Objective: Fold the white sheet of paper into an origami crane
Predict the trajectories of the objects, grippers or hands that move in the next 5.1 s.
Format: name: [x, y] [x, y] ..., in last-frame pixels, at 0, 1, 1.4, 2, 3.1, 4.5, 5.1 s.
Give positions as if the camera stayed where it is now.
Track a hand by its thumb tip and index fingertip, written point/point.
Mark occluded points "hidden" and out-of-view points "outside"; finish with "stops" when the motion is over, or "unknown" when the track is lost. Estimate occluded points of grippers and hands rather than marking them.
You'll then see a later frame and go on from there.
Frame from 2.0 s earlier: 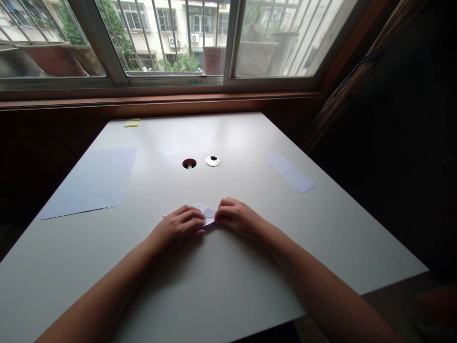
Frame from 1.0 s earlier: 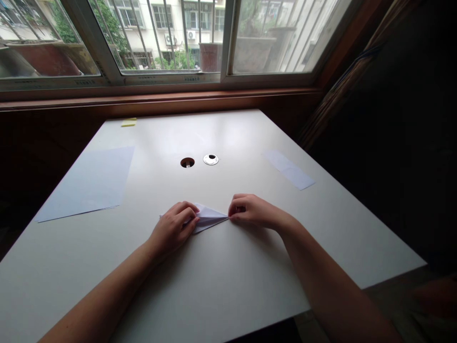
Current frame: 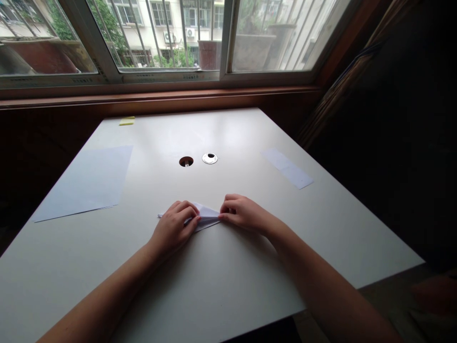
left hand: [198, 218]/[197, 222] [194, 216]/[191, 222] [195, 216]/[192, 221] [194, 212]/[191, 217] [190, 226]/[194, 226] [197, 213]/[195, 218] [196, 217]/[210, 211]
right hand: [221, 217]/[222, 218] [222, 216]/[224, 219] [213, 217]/[217, 214] [212, 215]/[214, 216] [221, 210]/[222, 211] stops

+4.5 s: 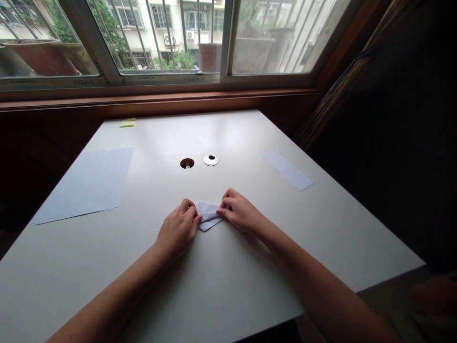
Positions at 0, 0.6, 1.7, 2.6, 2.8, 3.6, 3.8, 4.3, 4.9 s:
partly folded white origami paper: [204, 215] [205, 215] [205, 214] [214, 228] [215, 227] [218, 222] [217, 222] stops
left hand: [199, 215]/[196, 220] [197, 220]/[212, 213] [205, 226]/[208, 211] [201, 220]/[208, 219] [201, 223]/[212, 215] [203, 224]/[209, 213] [203, 225]/[206, 213] [203, 225]/[205, 214] [197, 225]/[207, 214]
right hand: [218, 210]/[223, 214] [219, 211]/[224, 214] [215, 211]/[215, 209] [214, 221]/[211, 204] [216, 222]/[211, 207] [216, 211]/[213, 211] [215, 219]/[213, 213] [215, 235]/[209, 211] [215, 237]/[209, 214]

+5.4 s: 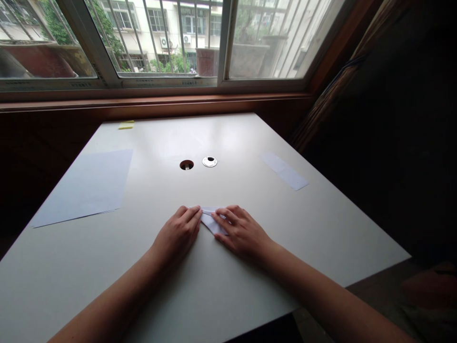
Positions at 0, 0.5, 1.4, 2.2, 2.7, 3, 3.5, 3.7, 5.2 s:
left hand: [199, 223]/[205, 213] [196, 218]/[201, 211] [193, 214]/[195, 206] [205, 229]/[208, 215] [201, 225]/[202, 214] [198, 223]/[206, 209] [203, 228]/[210, 220] stops

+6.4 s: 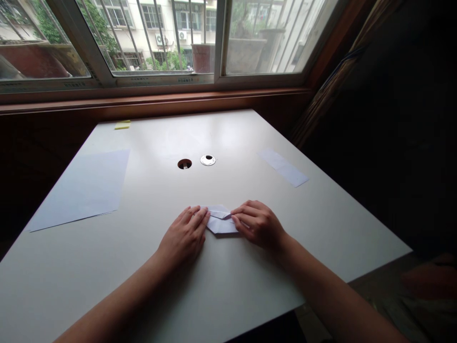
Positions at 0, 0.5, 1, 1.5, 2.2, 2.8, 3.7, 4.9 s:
left hand: [203, 231]/[212, 215] [202, 230]/[212, 214] [200, 231]/[209, 214] [194, 226]/[199, 211] [213, 237]/[220, 219] [208, 228]/[209, 213] [214, 235]/[211, 213] [197, 222]/[195, 220]
right hand: [235, 220]/[232, 222] [225, 227]/[215, 218] [230, 227]/[221, 222] [232, 228]/[223, 225] [231, 228]/[220, 224] [233, 226]/[228, 227] [232, 226]/[223, 217] [233, 226]/[225, 215]

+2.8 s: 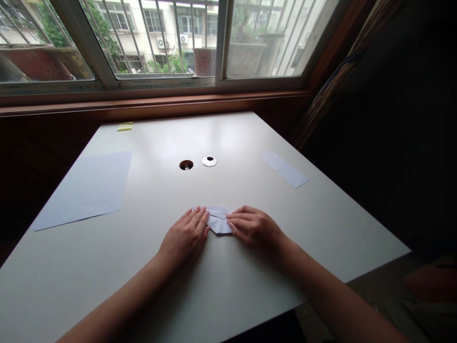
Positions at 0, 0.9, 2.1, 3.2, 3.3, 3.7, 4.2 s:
left hand: [208, 228]/[209, 213] [214, 235]/[212, 214] [198, 222]/[196, 220] [207, 229]/[215, 219] [206, 227]/[213, 217] [204, 228]/[212, 222] [209, 231]/[215, 226]
right hand: [233, 226]/[227, 226] [231, 226]/[223, 217] [232, 226]/[225, 215] [236, 219]/[228, 211] [237, 219]/[230, 211] [239, 216]/[233, 209] [229, 235]/[222, 224]

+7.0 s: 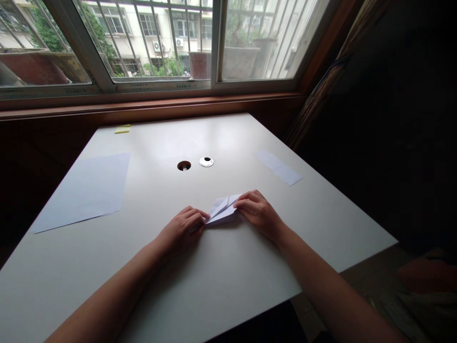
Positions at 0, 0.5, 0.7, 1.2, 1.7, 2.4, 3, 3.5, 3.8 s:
left hand: [202, 226]/[205, 229] [206, 232]/[218, 226] [207, 236]/[219, 229] [209, 241]/[216, 238] [206, 238]/[220, 232] [212, 230]/[212, 232] [207, 228]/[214, 228] [202, 233]/[214, 233] [203, 235]/[218, 230]
right hand: [240, 208]/[233, 207] [228, 224]/[222, 224] [228, 223]/[226, 225] [230, 218]/[233, 220] [228, 225]/[226, 225] stops

